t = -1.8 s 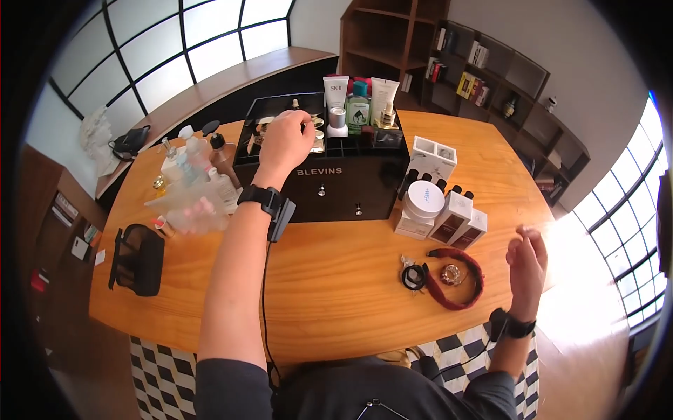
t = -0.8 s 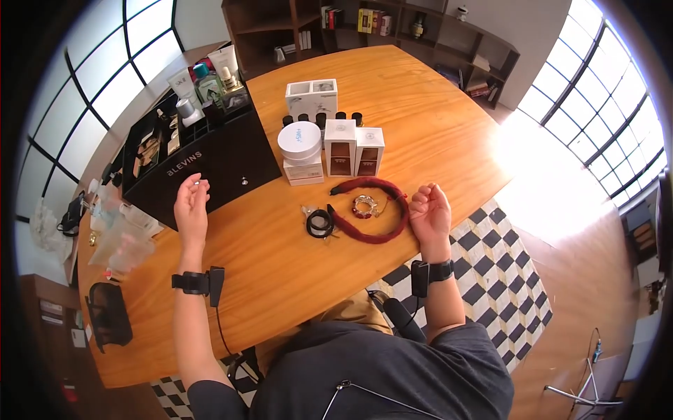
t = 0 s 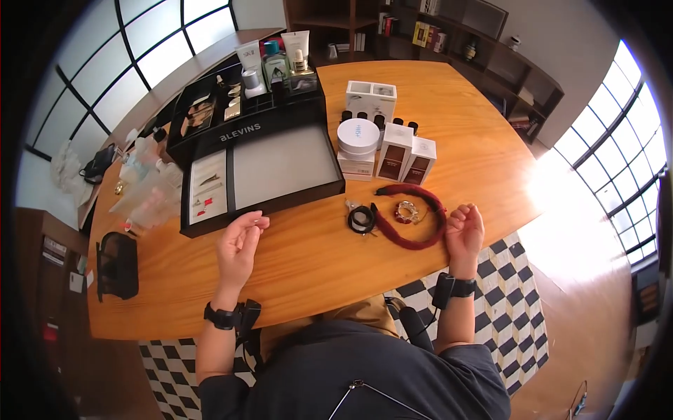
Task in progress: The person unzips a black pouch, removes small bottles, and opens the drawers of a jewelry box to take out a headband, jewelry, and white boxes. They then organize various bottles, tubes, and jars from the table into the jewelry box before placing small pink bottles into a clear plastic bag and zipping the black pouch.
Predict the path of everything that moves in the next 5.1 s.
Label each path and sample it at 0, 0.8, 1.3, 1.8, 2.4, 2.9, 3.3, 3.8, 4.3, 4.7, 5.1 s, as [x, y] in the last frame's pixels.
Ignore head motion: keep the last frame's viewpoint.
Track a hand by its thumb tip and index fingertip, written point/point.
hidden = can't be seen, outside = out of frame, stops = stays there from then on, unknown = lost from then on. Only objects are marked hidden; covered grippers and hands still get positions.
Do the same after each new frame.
red and gold bracelet: [407, 212] [405, 211] [408, 208] [480, 178] [446, 188] [441, 186] stops
red headband: [414, 218] [414, 218] [414, 218] [414, 218] [414, 218] [410, 216] [421, 195] [282, 170] [281, 162] [281, 155] [287, 160]
left hand: [254, 229]/[257, 213] [208, 227]/[236, 203] [207, 233]/[235, 204] [211, 231]/[238, 205] [211, 230]/[238, 205] [212, 230]/[239, 204] [229, 227]/[247, 233] [260, 223]/[279, 227] [253, 217]/[275, 229] stops
right hand: [474, 207]/[471, 206] [407, 222]/[401, 196] [407, 214]/[404, 190] [485, 174]/[484, 163] [441, 195]/[449, 181] [431, 241]/[429, 223] [448, 233]/[451, 219] [315, 186]/[311, 169] [313, 150]/[313, 148] [299, 163]/[303, 151] [303, 183]/[308, 170]

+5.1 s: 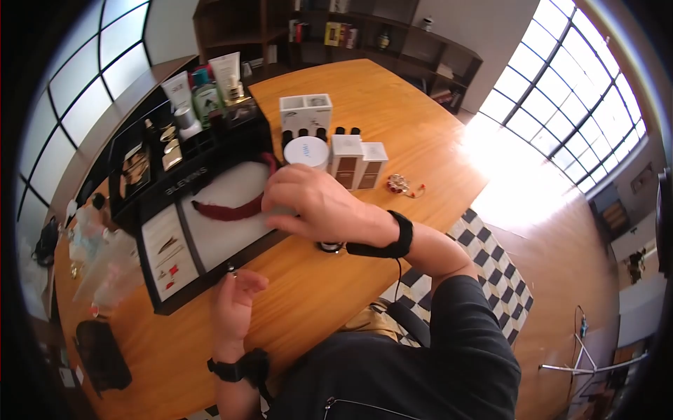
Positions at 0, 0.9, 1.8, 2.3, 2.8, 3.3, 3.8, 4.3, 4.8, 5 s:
red and gold bracelet: [397, 184] [408, 166] [308, 120] [271, 153] [232, 186] [239, 187] stops
black hair ties: [331, 246] [331, 246] [331, 246] [331, 246] [331, 246] [331, 246] [328, 238] [328, 234] [340, 208] [332, 226]
white flower hair clip: [316, 228] [316, 228] [316, 228] [316, 228] [316, 228] [316, 228] [316, 228] [319, 232] [342, 221] [334, 238]
right hand: [275, 223]/[276, 208] [406, 166]/[403, 164] [332, 105]/[298, 106] [270, 156]/[266, 137] [233, 199]/[219, 172] [260, 192]/[250, 173] [337, 249]/[331, 233] [341, 243]/[334, 234] [349, 216]/[352, 208] [340, 229]/[341, 223]

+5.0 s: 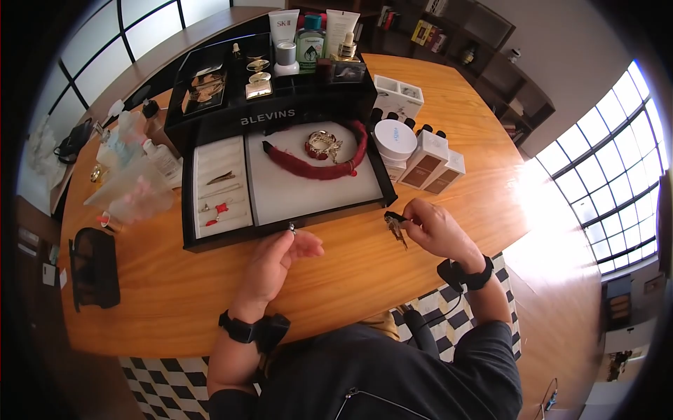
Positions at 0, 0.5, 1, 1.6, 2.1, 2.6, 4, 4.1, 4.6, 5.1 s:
wide black jewelry drawer: [286, 181] [286, 181] [286, 181] [286, 181] [286, 181] [286, 181] [286, 181] [286, 181] [275, 179] [274, 142]
black hair ties: [396, 217] [351, 237] [390, 227] [360, 189] stops
white flower hair clip: [396, 230] [351, 250] [336, 254] [335, 259] [332, 258] [334, 252] [288, 198] [288, 198] [288, 198] hidden
left hand: [287, 231]/[315, 240] [329, 266]/[337, 234] [329, 259]/[340, 243] [327, 270]/[341, 245] [324, 276]/[339, 244] [322, 279]/[336, 243] [304, 254]/[327, 237] [298, 248]/[324, 236] [270, 244]/[295, 233] [264, 167]/[281, 157]
right hand: [408, 224]/[411, 219] [359, 249]/[364, 241] [401, 241]/[395, 227] [387, 209]/[380, 195] [360, 264]/[353, 245] [368, 255]/[368, 248] [377, 263]/[376, 254] [404, 240]/[400, 238] [450, 173]/[443, 180] [439, 176]/[435, 186]

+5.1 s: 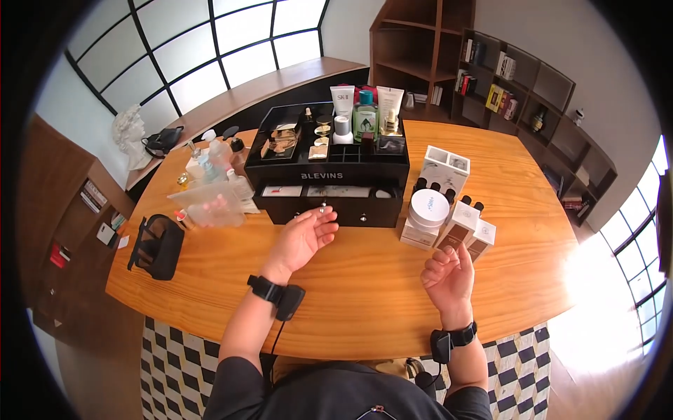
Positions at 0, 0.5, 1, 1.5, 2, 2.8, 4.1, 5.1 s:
small black drawer: [292, 216] [292, 216] [301, 212] [288, 234] [283, 243] [286, 242] [264, 244] [263, 251]
tall white and brown box: [459, 226] [459, 226] [459, 226] [459, 226] [459, 226] [459, 226] [401, 233] [271, 237]
left hand: [312, 214]/[328, 209] [305, 226]/[314, 224] [295, 215]/[302, 220] [286, 260]/[296, 266] [286, 275]/[297, 283] [283, 276]/[284, 288] [285, 276]/[296, 283] [287, 277]/[299, 284]
right hand: [462, 244]/[452, 253] [451, 247]/[445, 256] [439, 246]/[437, 252] [438, 246]/[435, 254] [439, 246]/[435, 253] [461, 239]/[456, 241] [402, 242]/[424, 184] [273, 229]/[279, 227]

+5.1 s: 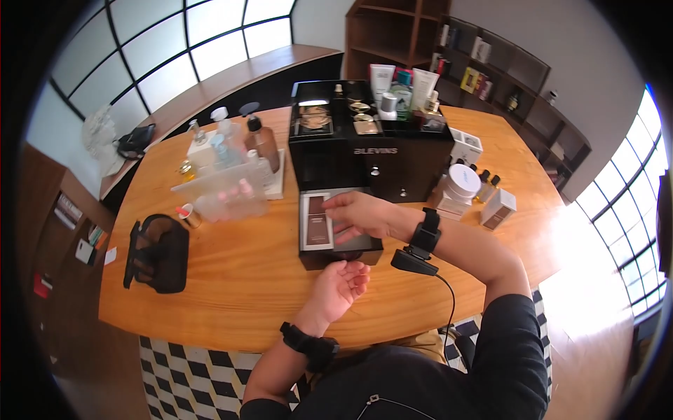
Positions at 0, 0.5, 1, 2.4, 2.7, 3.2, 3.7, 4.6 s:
small black drawer: [339, 233] [342, 226] [341, 227] [340, 231] [337, 228] [339, 220] [339, 198] [337, 193]
short white and brown box: [498, 209] [498, 209] [496, 221] [347, 236] [348, 219] [348, 219] [348, 219] hidden
left hand: [343, 262]/[357, 267] [341, 261]/[355, 266] [341, 261]/[356, 266] [341, 262]/[357, 266] [336, 258]/[357, 263] [331, 252]/[355, 257] [335, 208]/[352, 214] [406, 199]/[415, 205]
right hand: [326, 210]/[323, 209] [495, 190]/[499, 172] [498, 222]/[500, 192] [334, 225]/[332, 205] [354, 247]/[339, 229] [499, 191]/[496, 191] [497, 201]/[494, 201] [502, 200]/[500, 201]

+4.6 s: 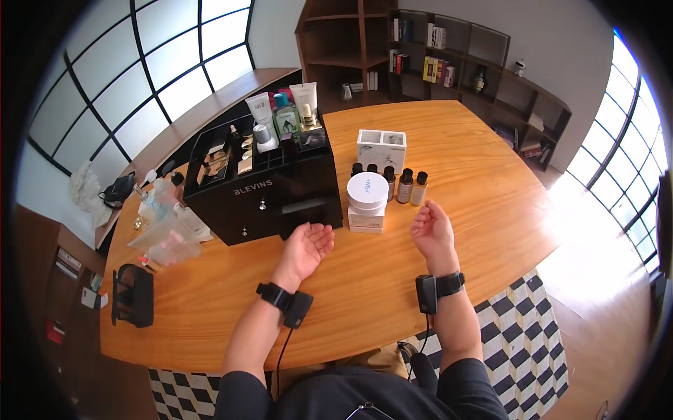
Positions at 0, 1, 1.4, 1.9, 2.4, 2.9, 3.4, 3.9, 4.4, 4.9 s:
small black drawer: [310, 217] [314, 254] stops
round white jar: [367, 191] [365, 191] [368, 187] [298, 239] [290, 225] stops
white cube box: [366, 218] [366, 218] [366, 218] [366, 218] [366, 218] [362, 209] [373, 224] [320, 219] [311, 253] [318, 253]
left hand: [309, 223]/[319, 227] [324, 292]/[340, 299] stops
right hand: [431, 200]/[428, 202] [365, 204]/[371, 168] [362, 203]/[371, 162] [309, 254]/[289, 217] [318, 257]/[309, 246] [369, 205]/[363, 184] [375, 238]/[373, 195] [332, 240]/[321, 182] [322, 269]/[295, 230] [334, 263]/[299, 237]

